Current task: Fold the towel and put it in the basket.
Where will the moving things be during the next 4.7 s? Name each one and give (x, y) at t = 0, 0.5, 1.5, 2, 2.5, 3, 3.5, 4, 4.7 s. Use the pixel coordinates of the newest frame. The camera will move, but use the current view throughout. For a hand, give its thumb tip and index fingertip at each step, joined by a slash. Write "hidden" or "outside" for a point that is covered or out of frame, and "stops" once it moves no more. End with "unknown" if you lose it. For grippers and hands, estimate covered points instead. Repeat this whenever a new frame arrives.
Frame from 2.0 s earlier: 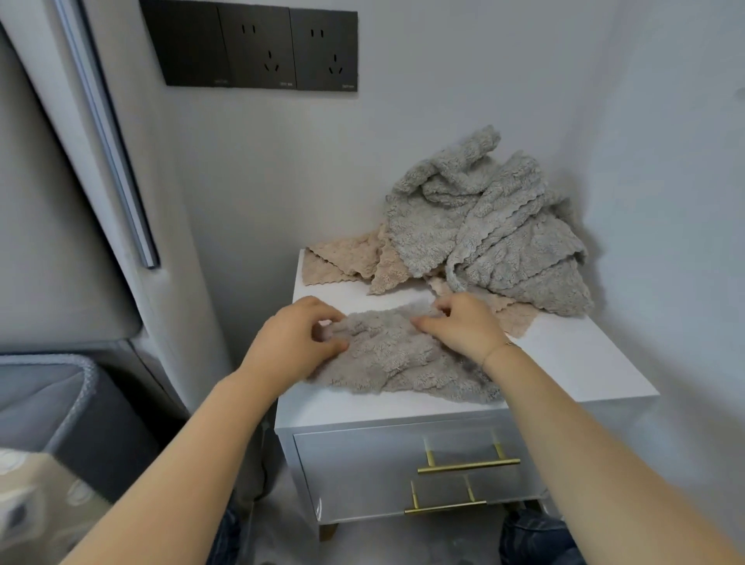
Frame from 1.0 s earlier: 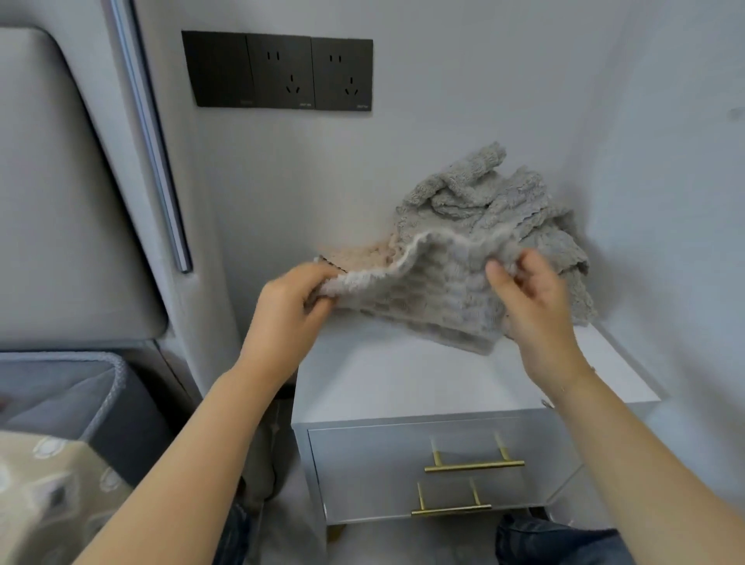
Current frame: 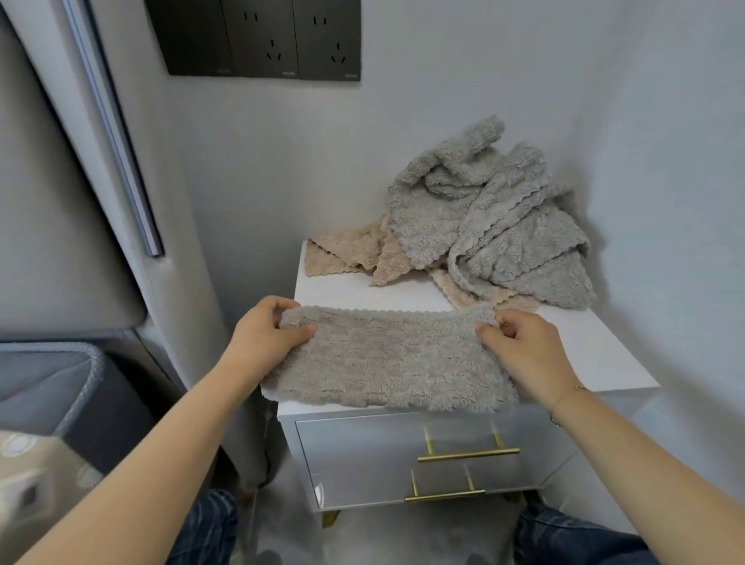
grey textured towel: (393, 358) (390, 355) (360, 344) (357, 332) (347, 337) (345, 334) (345, 332) (350, 346) (351, 350)
left hand: (315, 326)/(299, 307) (307, 315)/(287, 297) (345, 259)/(331, 234) (350, 449)/(367, 361) (337, 411)/(327, 413) (316, 369)/(308, 393) (327, 396)/(338, 393) (333, 410)/(341, 397) (333, 375)/(321, 382)
right hand: (480, 326)/(510, 343) (470, 321)/(487, 325) (402, 364)/(393, 373) (422, 420)/(386, 363) (399, 397)/(395, 393) (391, 368)/(393, 371) (400, 375)/(379, 370) (389, 406)/(383, 381) (389, 370)/(390, 364)

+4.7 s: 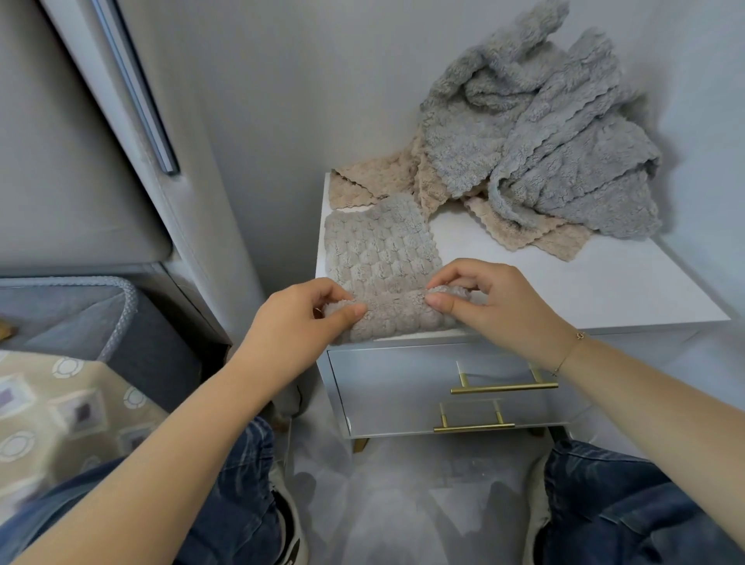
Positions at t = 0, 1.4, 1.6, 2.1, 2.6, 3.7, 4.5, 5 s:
grey textured towel: (384, 277) (391, 282) (389, 281) (391, 276) (400, 299) (400, 286) (406, 314) (409, 313)
left hand: (366, 302)/(353, 310) (372, 291)/(336, 314) (361, 284)/(322, 319) (376, 329)/(367, 291) (364, 341)/(365, 313) (353, 278)/(365, 277) (384, 341)/(380, 301) (387, 330)/(375, 303)
right hand: (426, 298)/(426, 293) (436, 291)/(444, 303) (432, 285)/(453, 295) (438, 306)/(425, 278) (446, 340)/(435, 300) (437, 280)/(432, 275) (449, 338)/(437, 302) (447, 320)/(436, 298)

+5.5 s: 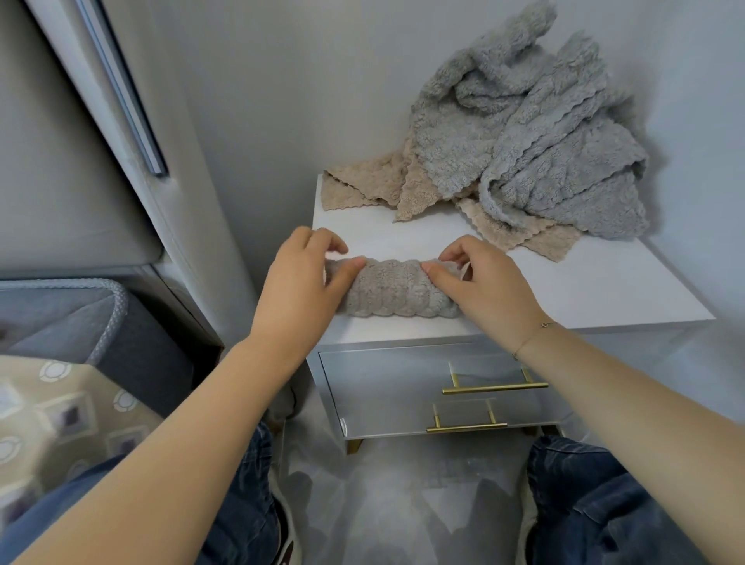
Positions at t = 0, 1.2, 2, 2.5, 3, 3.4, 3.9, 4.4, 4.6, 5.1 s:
grey textured towel: (393, 288) (450, 274) outside outside outside outside outside outside outside hidden
left hand: (358, 254)/(344, 254) (420, 269)/(422, 258) outside outside outside outside outside outside outside outside
right hand: (422, 263)/(440, 267) (475, 292)/(465, 249) outside outside outside outside outside outside outside outside

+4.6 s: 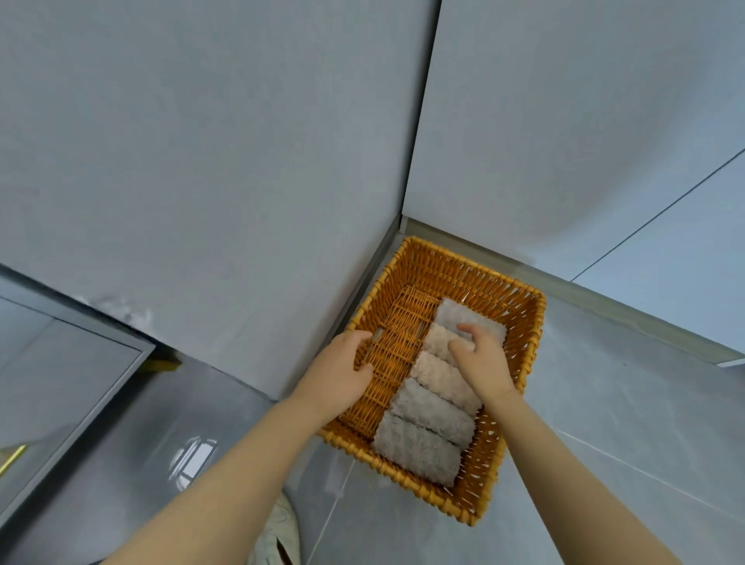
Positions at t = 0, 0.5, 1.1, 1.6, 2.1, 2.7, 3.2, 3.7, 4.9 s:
left hand: (373, 359)/(372, 327) (280, 421)/(296, 373) unknown
right hand: (453, 340)/(459, 323) (367, 384)/(349, 358) unknown

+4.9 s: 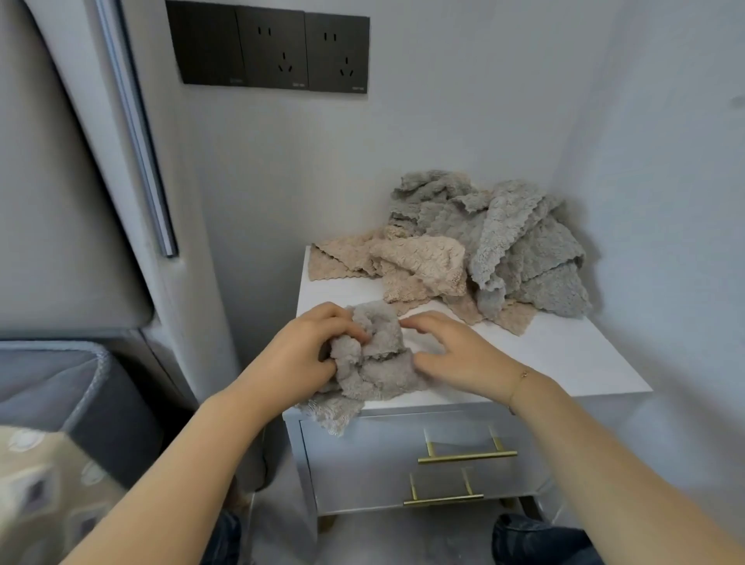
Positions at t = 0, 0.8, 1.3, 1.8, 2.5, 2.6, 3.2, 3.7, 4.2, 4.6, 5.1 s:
grey textured towel: (367, 363) (364, 276) (402, 276) (386, 357) (385, 394) (383, 392) (388, 399) (423, 382) (401, 384) (401, 378) (396, 367)
left hand: (324, 356)/(369, 339) (308, 265)/(311, 252) (329, 300)/(320, 298) (329, 424)/(315, 405) (314, 373)/(304, 392) (309, 369)/(294, 387) (327, 369)/(327, 361) (339, 328)/(336, 345) (334, 335)/(316, 335) (329, 334)/(315, 339) (315, 328)/(303, 317)
right hand: (407, 352)/(393, 316) (445, 245)/(439, 236) (472, 278)/(484, 246) (491, 379)/(477, 378) (471, 369)/(454, 362) (464, 363)/(469, 376) (438, 385)/(469, 373) (486, 329)/(519, 348) (470, 328)/(498, 344) (476, 316)/(485, 329) (477, 312)/(485, 310)

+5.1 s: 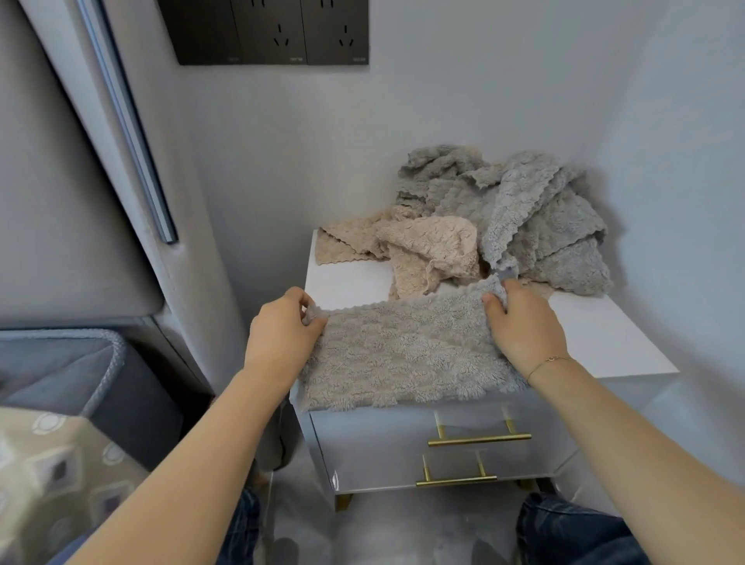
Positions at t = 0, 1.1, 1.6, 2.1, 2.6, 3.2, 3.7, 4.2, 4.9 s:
grey textured towel: (405, 350) (415, 342) (414, 360) (408, 357) (409, 357) (410, 359) (404, 355) (386, 333) (364, 321)
left hand: (322, 312)/(310, 301) (413, 369)/(417, 317) (347, 342)/(305, 307) (316, 311)/(305, 321) (317, 310)/(305, 329) (318, 315)/(306, 322) (311, 282)/(307, 284) (355, 258)/(364, 241) (357, 404)/(355, 383)
right hand: (488, 292)/(497, 290) (475, 309)/(462, 305) (487, 341)/(474, 329) (504, 314)/(522, 332) (488, 333)/(521, 356) (505, 344)/(521, 343) (510, 371)/(456, 349) (430, 391)/(414, 348) (419, 392)/(400, 363)

